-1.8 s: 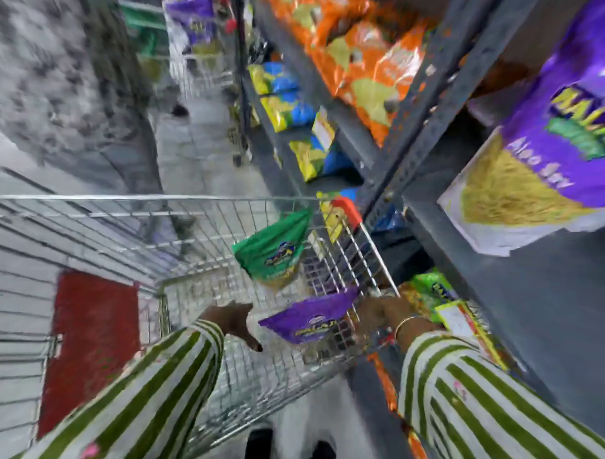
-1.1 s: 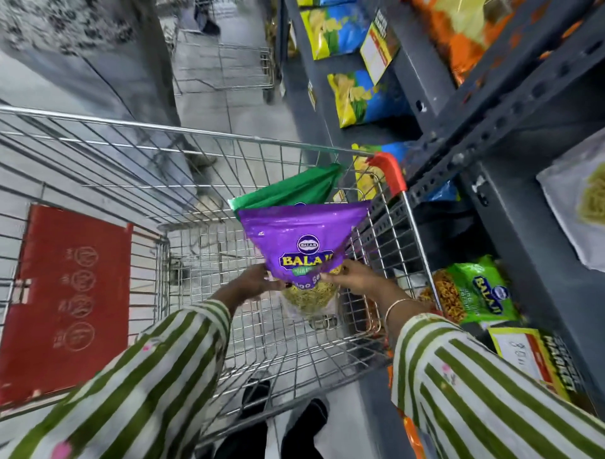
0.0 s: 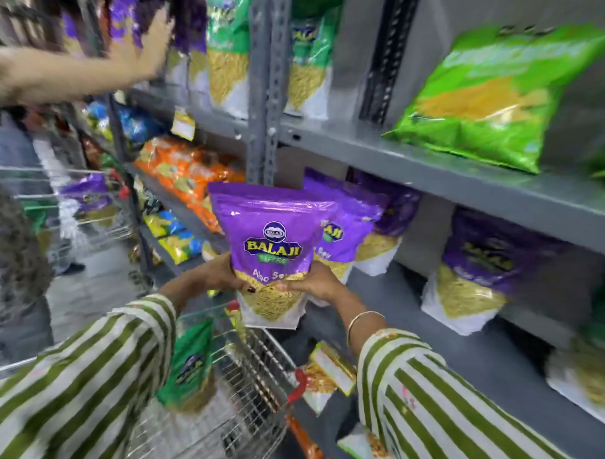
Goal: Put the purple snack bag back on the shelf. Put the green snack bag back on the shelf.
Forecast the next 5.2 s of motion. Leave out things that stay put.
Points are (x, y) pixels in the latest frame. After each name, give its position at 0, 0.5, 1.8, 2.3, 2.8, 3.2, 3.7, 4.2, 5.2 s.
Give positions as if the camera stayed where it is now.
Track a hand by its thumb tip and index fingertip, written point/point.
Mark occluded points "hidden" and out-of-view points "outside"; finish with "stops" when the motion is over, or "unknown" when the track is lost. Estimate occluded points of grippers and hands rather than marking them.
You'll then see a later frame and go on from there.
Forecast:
purple Balaji Aloo Sev bag: (271, 254) (409, 291) (424, 286) stops
green Balaji Ratlami Sev bag: (189, 367) (189, 367) (189, 367) (181, 370) (183, 343) (208, 288) (362, 298) (577, 381) outside
left hand: (253, 292)/(252, 270) (384, 314)/(380, 296) (162, 403)/(144, 414) (182, 414)/(169, 403) (176, 386)/(161, 373) (187, 335)/(185, 316) (335, 333)/(336, 307) (503, 393)/(498, 364) outside/(582, 423)
right hand: (270, 290)/(286, 273) (405, 322)/(415, 307) (222, 366)/(232, 357) (208, 391)/(210, 366) (200, 376)/(206, 359) (214, 330)/(225, 312) (365, 350)/(385, 314) (556, 431)/(586, 401) outside

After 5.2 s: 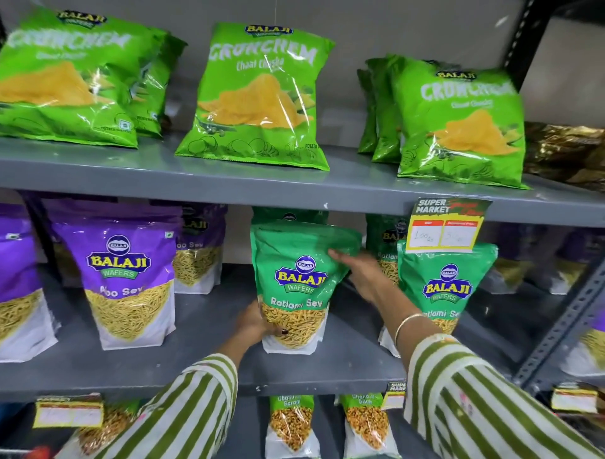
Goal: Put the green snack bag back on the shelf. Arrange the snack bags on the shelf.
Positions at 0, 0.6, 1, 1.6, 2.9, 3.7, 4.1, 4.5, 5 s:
purple Balaji Aloo Sev bag: (123, 274) (123, 274) (123, 274) (128, 274) (144, 286) (137, 286) stops
green Balaji Ratlami Sev bag: (299, 286) (298, 288) (295, 288) (304, 289) (304, 289) (304, 289) (297, 290) (289, 289) (285, 290)
left hand: (287, 334)/(273, 306) (286, 339)/(271, 318) (278, 339)/(258, 316) (129, 328)/(104, 313) (132, 335)/(119, 315) (195, 374)/(182, 376) (277, 348)/(263, 314) (270, 344)/(255, 319) (368, 352)/(347, 349)
right hand: (323, 258)/(328, 250) (309, 334)/(317, 315) (312, 353)/(325, 343) (151, 317)/(182, 289) (147, 330)/(173, 300) (271, 375)/(286, 381) (301, 350)/(318, 321) (297, 345)/(312, 316) (433, 371)/(446, 359)

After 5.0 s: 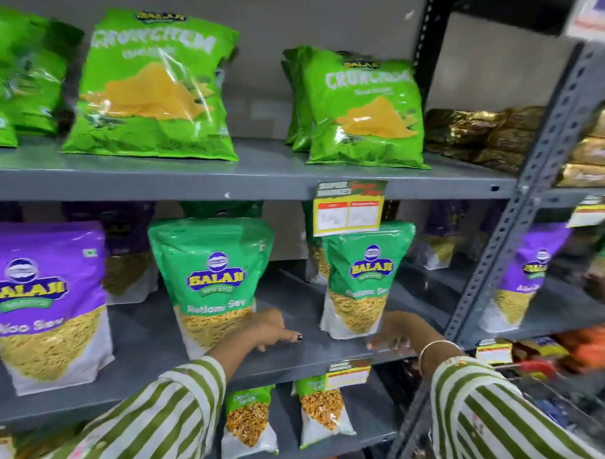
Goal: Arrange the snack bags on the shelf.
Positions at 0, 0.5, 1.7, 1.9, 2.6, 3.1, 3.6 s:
purple Balaji Aloo Sev bag: (45, 305) (45, 305) (45, 305) (41, 302) (28, 296) stops
green Balaji Ratlami Sev bag: (365, 280) (356, 279) (348, 291) (348, 291) (348, 291) hidden hidden
left hand: (301, 338)/(283, 338) (351, 311)/(327, 288) (18, 357)/outside (12, 369)/(5, 348) (1, 364)/outside outside outside
right hand: (367, 346)/(381, 333) (373, 313)/(378, 295) (87, 355)/(126, 329) (61, 354)/(95, 318) (59, 379)/(83, 372) outside outside

